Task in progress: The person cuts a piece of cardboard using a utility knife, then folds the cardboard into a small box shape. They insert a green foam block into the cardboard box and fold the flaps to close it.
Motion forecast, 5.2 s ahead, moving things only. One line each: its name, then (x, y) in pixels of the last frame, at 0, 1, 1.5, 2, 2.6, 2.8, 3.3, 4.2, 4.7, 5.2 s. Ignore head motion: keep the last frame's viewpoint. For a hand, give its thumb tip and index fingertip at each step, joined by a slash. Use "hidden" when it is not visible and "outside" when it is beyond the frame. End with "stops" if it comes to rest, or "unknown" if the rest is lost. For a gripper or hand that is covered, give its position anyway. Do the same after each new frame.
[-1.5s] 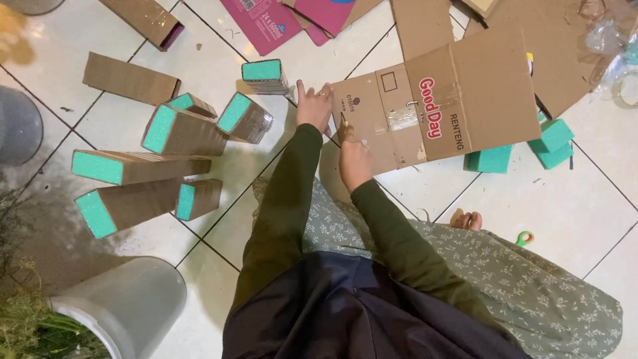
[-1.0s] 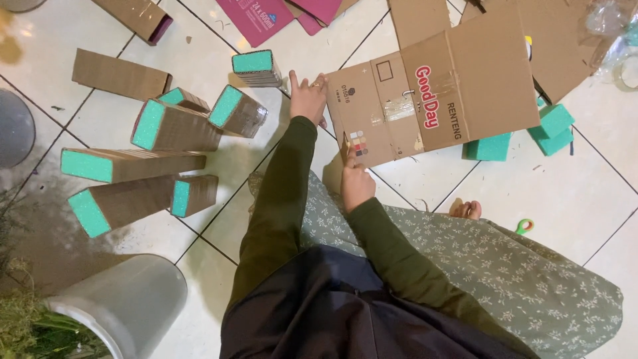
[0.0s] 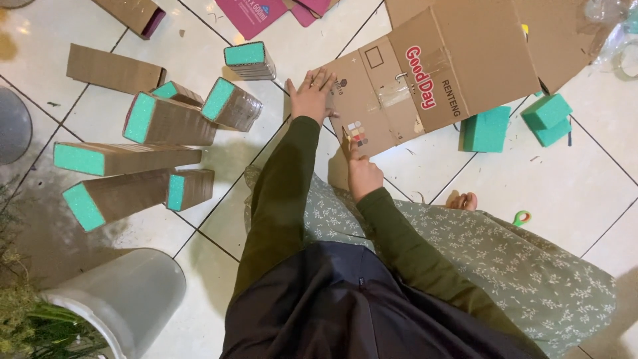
utility knife: (346, 141) (358, 161) (363, 167) (366, 176) (337, 89) (326, 87) (324, 84) (323, 85) (326, 85) (332, 99)
left hand: (338, 112)/(335, 74) (338, 114)/(334, 72) (339, 115)/(334, 72) (339, 115)/(334, 72) (303, 95)/(311, 76) (306, 101)/(313, 77) (318, 99)/(314, 78) (307, 90)/(315, 79) (312, 91)/(318, 80) (320, 103)/(315, 82)
right hand: (357, 167)/(355, 144) (371, 194)/(365, 163) (376, 202)/(370, 170) (379, 213)/(374, 179) (342, 110)/(338, 91) (333, 107)/(328, 85) (334, 108)/(329, 84) (332, 105)/(328, 84) (328, 108)/(330, 85) (342, 124)/(338, 101)

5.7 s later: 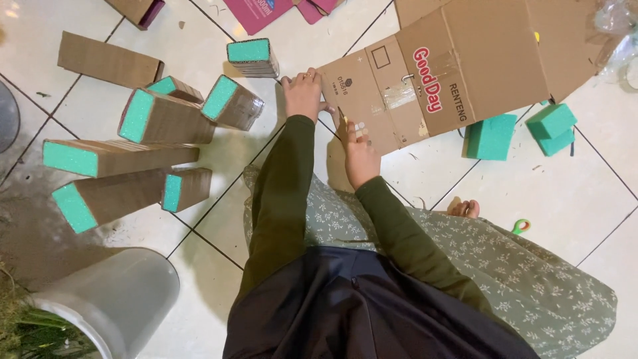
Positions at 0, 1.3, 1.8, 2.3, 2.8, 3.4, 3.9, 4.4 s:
Good Day cardboard sheet: (435, 75) (435, 75) (434, 68) (436, 60) stops
utility knife: (344, 119) (367, 174) (368, 115) (334, 85) (326, 78) (330, 85) stops
left hand: (330, 109)/(319, 80) (333, 109)/(316, 77) (327, 110)/(316, 80) (332, 109)/(320, 78) (318, 102)/(318, 78) (327, 106)/(320, 78) (328, 107)/(320, 79) (318, 99)/(319, 77)
right hand: (357, 148)/(353, 124) (380, 212)/(374, 177) (365, 136)/(368, 115) (340, 106)/(335, 84) (337, 104)/(331, 77) (341, 109)/(335, 83) (338, 109)/(335, 84) (333, 107)/(336, 84)

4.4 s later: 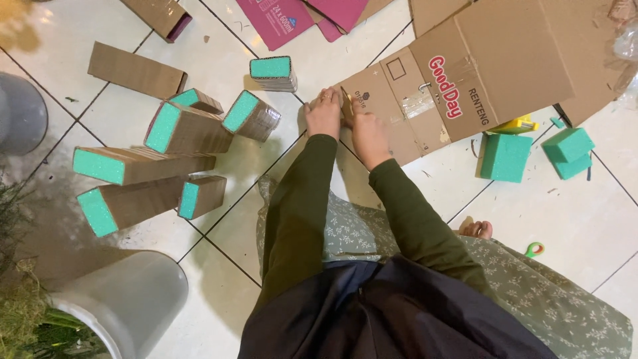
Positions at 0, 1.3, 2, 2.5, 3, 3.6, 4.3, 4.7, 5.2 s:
Good Day cardboard sheet: (453, 81) (454, 83) (454, 87) (482, 71) (456, 140) outside (589, 228) (538, 160) (504, 148)
utility knife: (349, 102) (389, 185) (464, 191) (507, 222) stops
narrow cardboard strip: hidden hidden (360, 149) (384, 132) (438, 296) outside (405, 297) (411, 230) (413, 212)
left hand: (334, 113)/(337, 92) (354, 125)/(332, 90) (349, 131)/(338, 99) (368, 83)/(359, 68) (396, 178)/(407, 162) outside (376, 227)/(379, 205) (372, 177)/(378, 163) (369, 156)/(373, 149)
right hand: (350, 122)/(354, 100) (405, 220)/(396, 181) (419, 208)/(457, 186) unknown

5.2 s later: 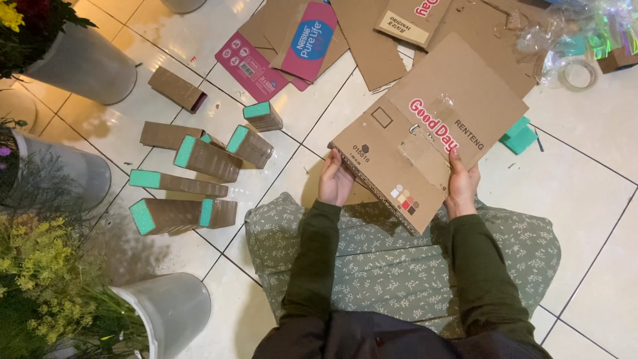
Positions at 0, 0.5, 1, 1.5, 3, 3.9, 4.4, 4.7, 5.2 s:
Good Day cardboard sheet: (432, 128) (529, 107) (493, 103) (416, 109) (338, 92) (334, 99) (311, 112) (321, 109) (320, 110)
green foam block: (451, 131) (451, 131) hidden hidden (446, 136) (392, 160) (393, 160) (391, 162) (379, 162)
narrow cardboard strip: (373, 189) (323, 175) (359, 141) hidden (354, 126) stops
left hand: (335, 157)/(336, 151) (304, 157)/(307, 160) (355, 140)/(337, 117) (312, 144)/(301, 140) (341, 165)/(325, 141) (346, 176)/(335, 152) (348, 181)/(336, 163) (352, 179)/(341, 156) (372, 193)/(337, 154)
right hand: (456, 150)/(464, 148) (523, 151)/(514, 145) (505, 139)/(508, 138) (427, 153)/(439, 144) (429, 161)/(468, 150) (380, 187)/(413, 151) (398, 175)/(417, 150) (397, 180)/(416, 159) (385, 177)/(398, 150)

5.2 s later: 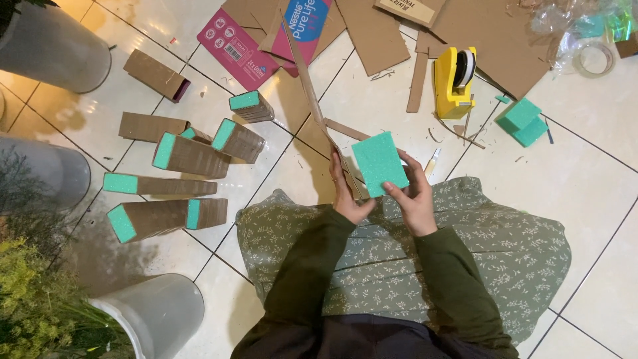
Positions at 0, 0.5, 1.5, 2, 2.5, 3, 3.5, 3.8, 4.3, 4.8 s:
Good Day cardboard sheet: (315, 105) (309, 103) (322, 94) (362, 97) (354, 94) (375, 100) (401, 135) (401, 144) (386, 118) (381, 113)
green foam block: (380, 165) (369, 167) (362, 169) (373, 175) (374, 173) (371, 173) (366, 179) (365, 179) (370, 178) (373, 177)
left hand: (372, 196)/(333, 155) (369, 210)/(315, 141) (366, 205)/(322, 145) (374, 214)/(333, 146) (372, 220)/(331, 144) (373, 215)/(337, 144) (372, 214)/(345, 157) (370, 214)/(345, 159) (376, 229)/(339, 151) (374, 229)/(338, 146)
right hand: (387, 183)/(402, 152) (373, 185)/(385, 154) (371, 191)/(381, 157) (382, 192)/(390, 165) (382, 190)/(394, 161) (377, 194)/(390, 169) (374, 200)/(385, 174) (371, 199)/(380, 174) (379, 194)/(388, 168) (384, 193)/(393, 166)

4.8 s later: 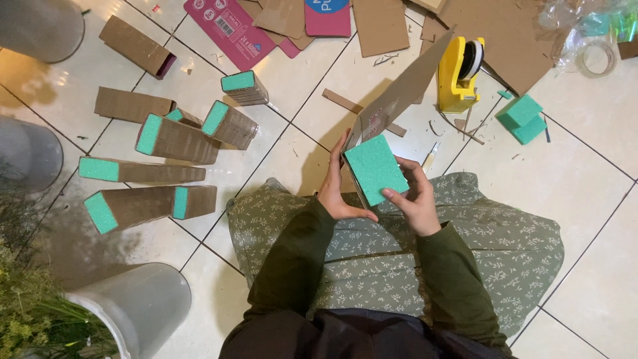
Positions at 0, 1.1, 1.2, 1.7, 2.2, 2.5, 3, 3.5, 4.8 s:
Good Day cardboard sheet: (391, 103) (405, 129) (405, 130) (403, 137) (404, 124) (406, 127) (406, 134) (407, 131) (405, 136)
left hand: (376, 225)/(342, 136) (382, 226)/(357, 149) (382, 228)/(354, 147) (379, 225)/(356, 154) (379, 228)/(351, 145) (382, 227)/(353, 148) (382, 227)/(358, 155) (382, 224)/(356, 153) (378, 222)/(351, 153)
right hand: (387, 187)/(397, 159) (386, 205)/(397, 176) (388, 203)/(398, 173) (382, 204)/(391, 173) (391, 198)/(400, 170) (387, 201)/(396, 170) (385, 204)/(396, 172) (383, 206)/(395, 173) (378, 206)/(390, 175)

